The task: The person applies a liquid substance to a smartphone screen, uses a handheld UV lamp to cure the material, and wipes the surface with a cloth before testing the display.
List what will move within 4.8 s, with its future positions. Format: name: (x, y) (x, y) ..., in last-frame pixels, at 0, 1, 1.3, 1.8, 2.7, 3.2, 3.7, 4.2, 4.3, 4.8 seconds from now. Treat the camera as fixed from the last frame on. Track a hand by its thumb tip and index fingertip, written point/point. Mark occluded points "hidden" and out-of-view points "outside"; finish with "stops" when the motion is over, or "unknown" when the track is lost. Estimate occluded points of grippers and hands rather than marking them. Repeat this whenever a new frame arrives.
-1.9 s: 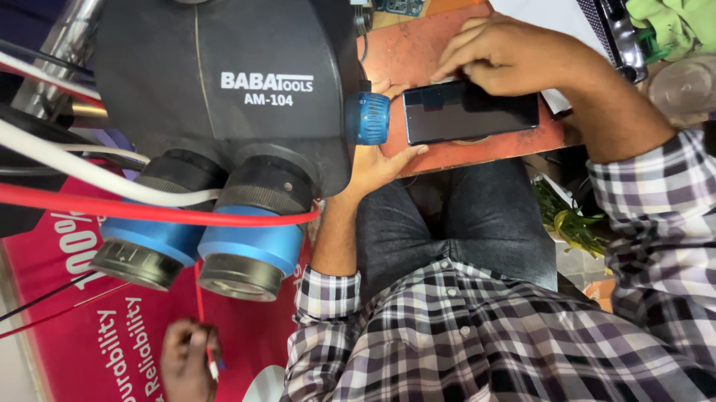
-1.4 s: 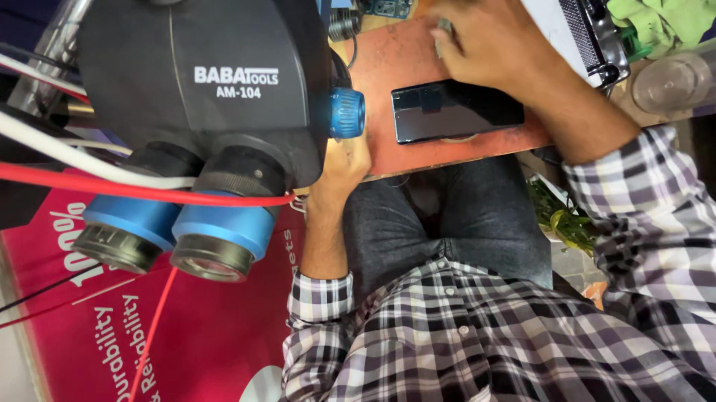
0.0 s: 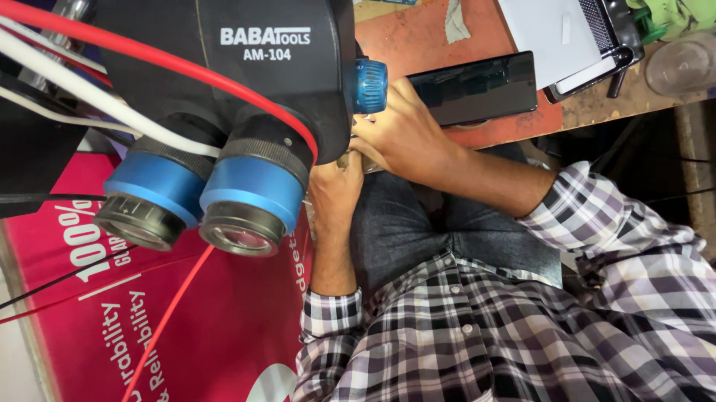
small black UV lamp with cable: hidden (407, 154) (457, 80) (463, 80) (462, 92) (467, 99) (486, 77) (477, 72) stops
left hand: (353, 147)/(342, 135) (417, 173)/(388, 131) (468, 103)/(436, 58) (469, 97)/(450, 52) (456, 119)/(433, 66) (331, 112)/(328, 104) (299, 106)/(284, 94) (268, 144)/(266, 116) (268, 136)/(262, 118) (272, 126)/(273, 118)
right hand: (350, 145)/(347, 125) (547, 106)/(551, 83) (554, 111)/(560, 90) (551, 115)/(555, 96) (453, 122)/(467, 65) (457, 129)/(471, 73) (471, 103)/(495, 52) (465, 101)/(485, 45) (463, 105)/(481, 49) (461, 102)/(479, 49)

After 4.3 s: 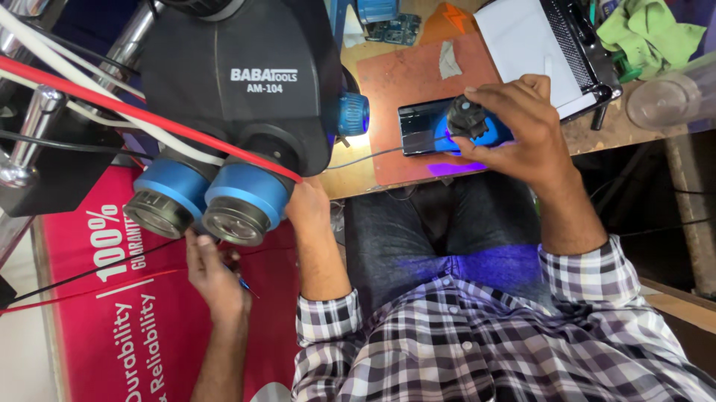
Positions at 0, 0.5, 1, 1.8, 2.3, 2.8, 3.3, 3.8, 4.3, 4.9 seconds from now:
small black UV lamp with cable: (467, 118) (466, 117) (487, 100) (462, 110) stops
left hand: (279, 163)/(275, 146) (284, 154)/(285, 146) (338, 219)/(344, 195) (409, 156)/(401, 153) (408, 158)/(400, 155) stops
right hand: (457, 144)/(472, 95) (455, 141)/(470, 96) (476, 126)/(496, 77) (459, 136)/(468, 86) (456, 138)/(469, 83) (461, 165)/(481, 68) (457, 160)/(459, 56) (456, 161)/(465, 56) (455, 161)/(466, 59) (495, 140)/(533, 93)

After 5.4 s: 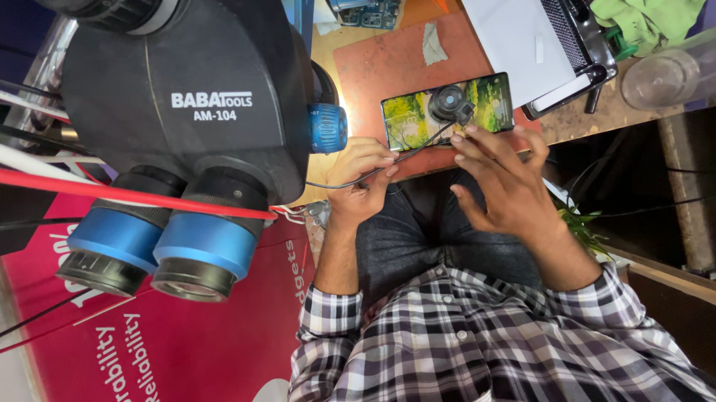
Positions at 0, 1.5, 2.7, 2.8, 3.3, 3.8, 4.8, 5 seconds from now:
small black UV lamp with cable: (449, 105) (452, 109) (460, 112) (465, 113) (488, 112) (472, 113) (437, 114) (435, 114)
left hand: (396, 163)/(387, 158) (399, 165)/(391, 159) (408, 155)/(365, 100) (411, 155)/(365, 98) (414, 154)/(366, 100) unknown
right hand: (457, 184)/(463, 157) (457, 155)/(453, 51) (461, 139)/(459, 86) (466, 138)/(467, 84) (489, 135)/(495, 86) (470, 138)/(472, 87) (439, 141)/(434, 89) (437, 141)/(431, 91)

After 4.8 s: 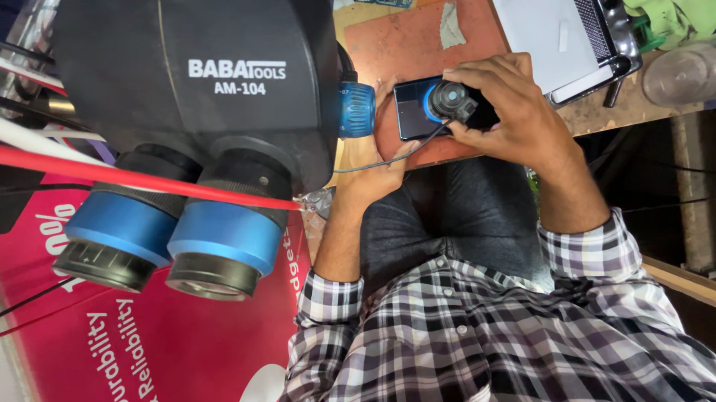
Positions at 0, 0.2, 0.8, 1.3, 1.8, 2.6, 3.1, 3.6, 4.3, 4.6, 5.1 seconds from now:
small black UV lamp with cable: (450, 102) (448, 101) (447, 98) (443, 104) (443, 104) (458, 114) (477, 132) (517, 162) stops
left hand: (420, 142)/(379, 84) (418, 142)/(383, 86) (417, 142)/(379, 85) (433, 154)/(380, 82) (419, 186)/(345, 141) (388, 221)/(355, 203) (387, 223)/(359, 206) (380, 164)/(381, 152) (391, 216)/(388, 200) (445, 225)/(441, 221) (428, 231)/(421, 226)
right hand: (450, 131)/(449, 75) (447, 131)/(446, 76) (448, 127)/(447, 70) (524, 130)/(566, 77) (535, 199)/(550, 179) (457, 117)/(478, 68) (472, 114)/(507, 61) (571, 96)/(590, 62) (619, 171)/(627, 148) (514, 195)/(524, 182) (466, 208)/(503, 176)

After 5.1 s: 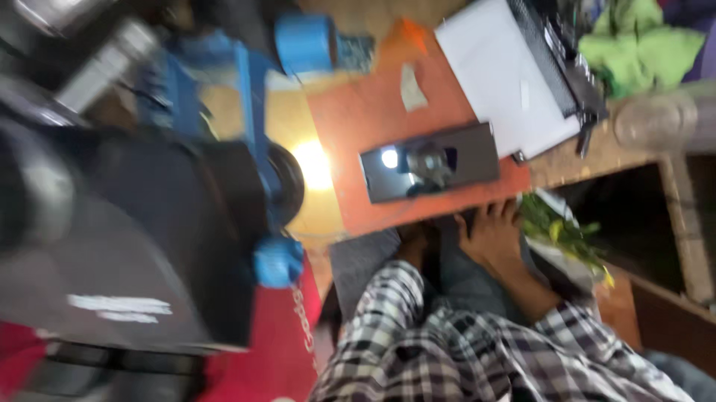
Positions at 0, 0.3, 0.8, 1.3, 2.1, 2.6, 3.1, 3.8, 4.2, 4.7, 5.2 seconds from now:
small black UV lamp with cable: (428, 165) (428, 165) (428, 165) (428, 165) (454, 86) (440, 80) stops
left hand: (423, 245)/(417, 240) (433, 198)/(427, 192) (415, 190)/(412, 186) (395, 166)/(384, 160) (398, 137)/(353, 64) (394, 139)/(348, 66) (391, 140)/(356, 73) (386, 136)/(359, 75) (388, 136)/(362, 75) (386, 140)/(364, 81) (385, 138)/(366, 82)
right hand: (455, 215)/(489, 184) (458, 184)/(498, 146) (483, 191)/(498, 203) (446, 123)/(453, 48) (445, 97)/(440, 49) (469, 210)/(474, 208) (451, 232)/(482, 172) (446, 235)/(478, 170) stops

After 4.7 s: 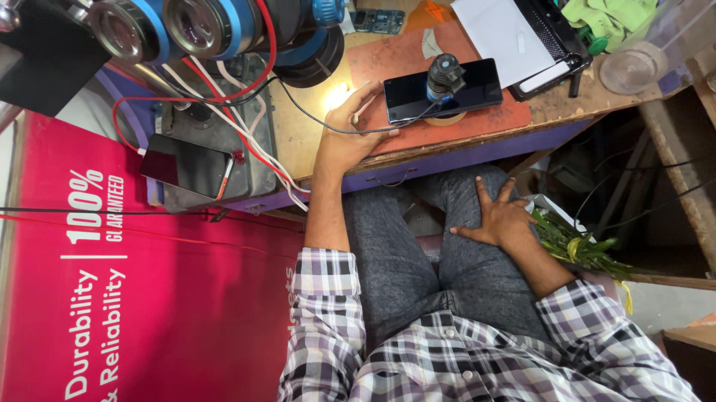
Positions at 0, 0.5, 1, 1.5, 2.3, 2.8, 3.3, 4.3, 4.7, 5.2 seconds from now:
small whitish wiping cloth: (431, 44) (431, 44) (431, 44) (431, 44) (431, 44) (431, 44) (479, 33) (464, 103) (414, 114) (409, 115)
right hand: (453, 234)/(481, 177) (453, 233)/(480, 177) (452, 234)/(480, 177) (451, 234)/(479, 177) (536, 111)/(536, 121) (477, 35)/(471, 21) (488, 42)/(494, 34) (466, 123)/(465, 109) (421, 141)/(418, 125) (415, 139)/(414, 127)

